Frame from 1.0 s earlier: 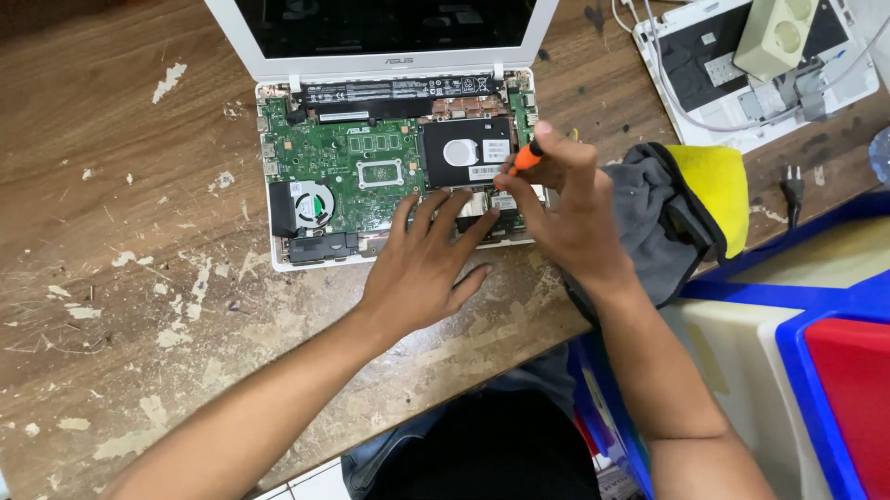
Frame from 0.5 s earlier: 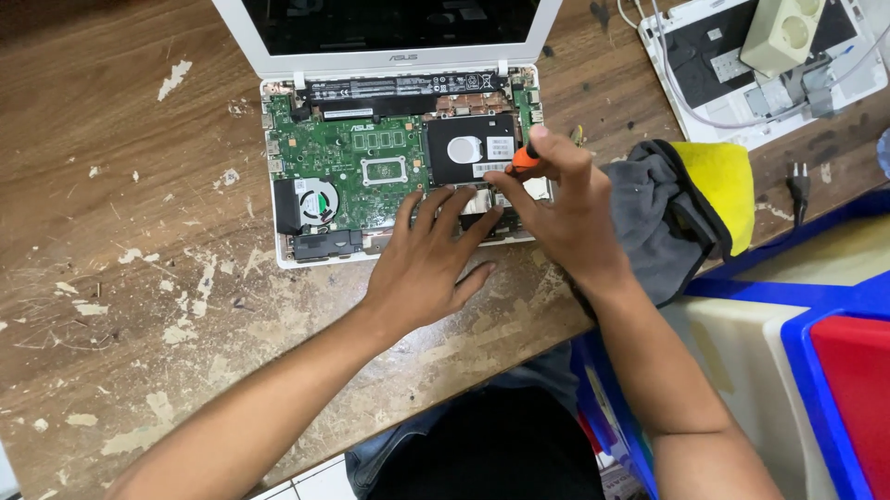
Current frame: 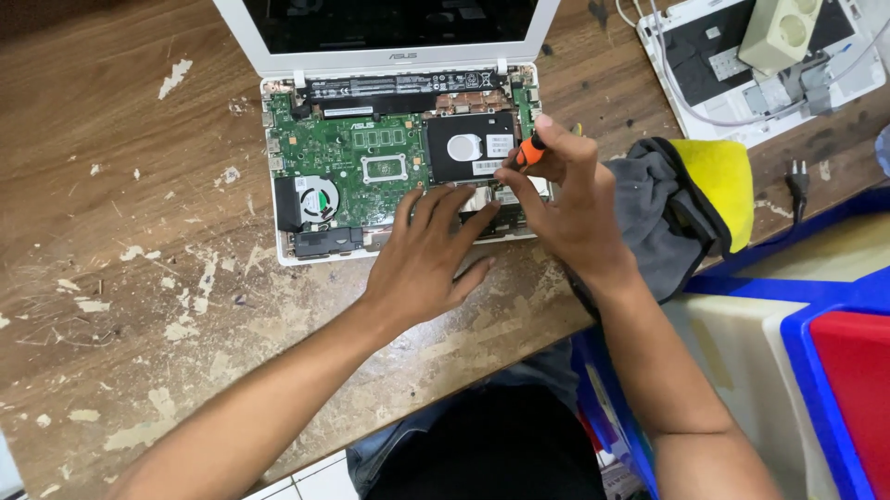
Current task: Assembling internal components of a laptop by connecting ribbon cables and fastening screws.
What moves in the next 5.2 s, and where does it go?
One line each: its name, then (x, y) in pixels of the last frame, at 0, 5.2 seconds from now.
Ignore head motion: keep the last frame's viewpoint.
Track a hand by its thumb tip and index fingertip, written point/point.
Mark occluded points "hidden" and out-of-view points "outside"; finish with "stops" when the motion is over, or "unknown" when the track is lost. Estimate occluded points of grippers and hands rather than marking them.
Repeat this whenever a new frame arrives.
orange and black screwdriver: (526, 156) (402, 179)
left hand: (491, 257)/(492, 210) (430, 197)/(417, 182)

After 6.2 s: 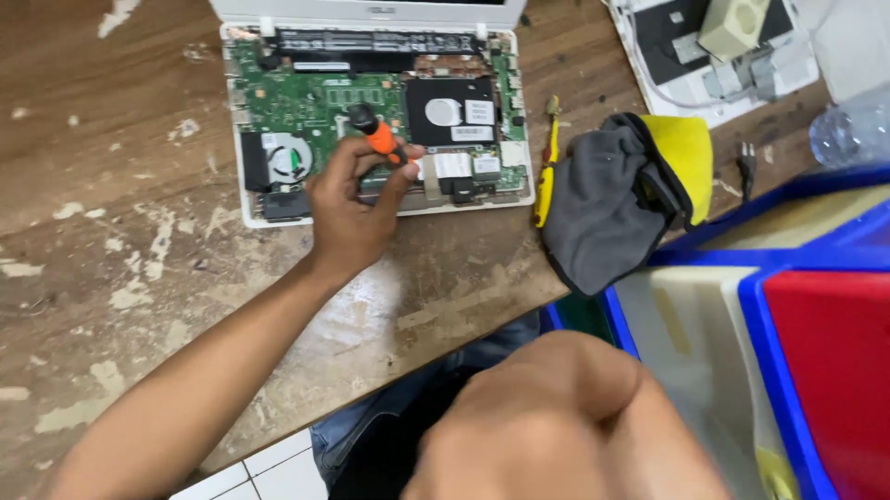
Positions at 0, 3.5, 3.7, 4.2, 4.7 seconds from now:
orange and black screwdriver: (385, 143) (404, 154) (423, 155) (498, 142) (530, 169)
left hand: (416, 165)/(401, 150) (424, 169)/(408, 161) (420, 172)/(418, 145) (432, 174)/(427, 134) (358, 175)/(360, 150)

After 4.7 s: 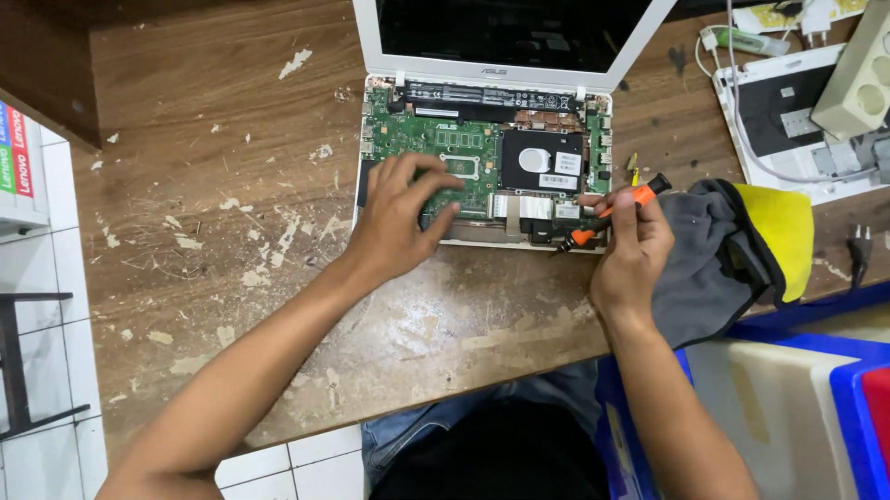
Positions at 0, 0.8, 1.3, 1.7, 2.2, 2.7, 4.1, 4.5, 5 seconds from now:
orange and black screwdriver: (609, 215) (599, 234) (558, 249) (527, 256) (496, 255) (370, 211) (300, 201) (297, 209) (306, 212)
left hand: (451, 202)/(457, 181) (329, 80)/(295, 31) (303, 17)/outside (300, 21)/outside (344, 165)/(334, 146) (269, 238)/(260, 224) (152, 234)/(163, 213) (138, 243)/(170, 235) (177, 244)/(185, 242)
right hand: (631, 192)/(612, 207) (615, 228)/(604, 211) (568, 246)/(567, 241) (531, 257)/(532, 252) (491, 255)/(503, 248) (373, 217)/(395, 175) (308, 208)/(317, 180) (307, 213)/(313, 192) (312, 216)/(322, 193)

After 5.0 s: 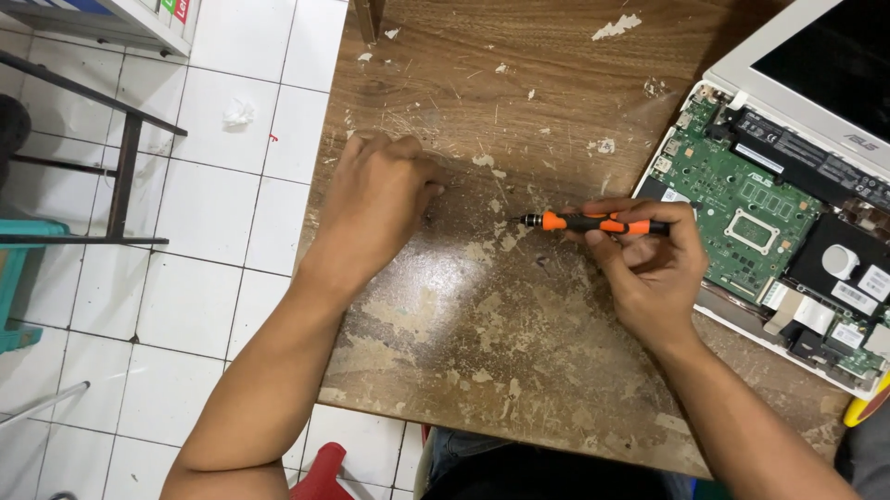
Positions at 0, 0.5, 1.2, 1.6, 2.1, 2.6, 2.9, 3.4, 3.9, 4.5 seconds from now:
orange and black screwdriver: (591, 224) (591, 225) (592, 225) (591, 226) (610, 273) (608, 272) (702, 303) (740, 331) (718, 321) (726, 326)
gray and yellow cloth: (868, 458) (868, 458) (868, 458) (868, 458) (868, 458) (868, 458) outside outside outside outside
yellow and red toothbrush: (866, 403) (866, 403) (866, 403) (866, 403) (866, 403) (866, 403) outside outside stops
left hand: (428, 191)/(436, 192) (399, 163)/(416, 153) (406, 160)/(438, 157) (463, 168)/(467, 163) (586, 295)/(610, 266) (615, 297)/(616, 283) (711, 332)/(693, 322) (747, 361)/(720, 357) (721, 352)/(698, 350) (731, 358)/(699, 356)
right hand: (595, 231)/(630, 214) (594, 231)/(626, 215) (596, 231)/(627, 215) (597, 232)/(628, 216) (614, 274)/(647, 251) (878, 377)/outside outside outside outside outside

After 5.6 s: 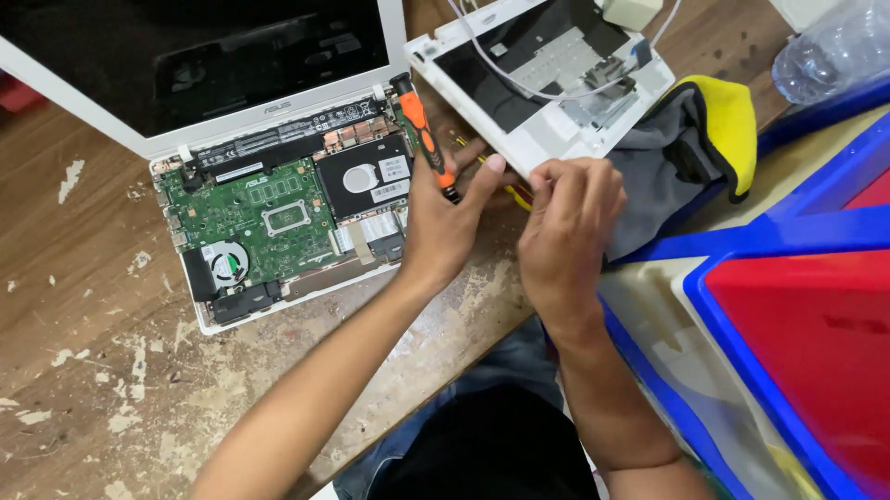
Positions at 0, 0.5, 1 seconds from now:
orange and black screwdriver: (428, 142) (426, 148) (384, 197)
white laptop keyboard cover: (542, 76) (536, 96) (490, 121)
left hand: (494, 163)/(466, 175) (484, 171)/(459, 177) (447, 211)/(413, 223)
right hand: (537, 175)/(543, 184) (530, 145)/(525, 133) (576, 69)/(590, 19)

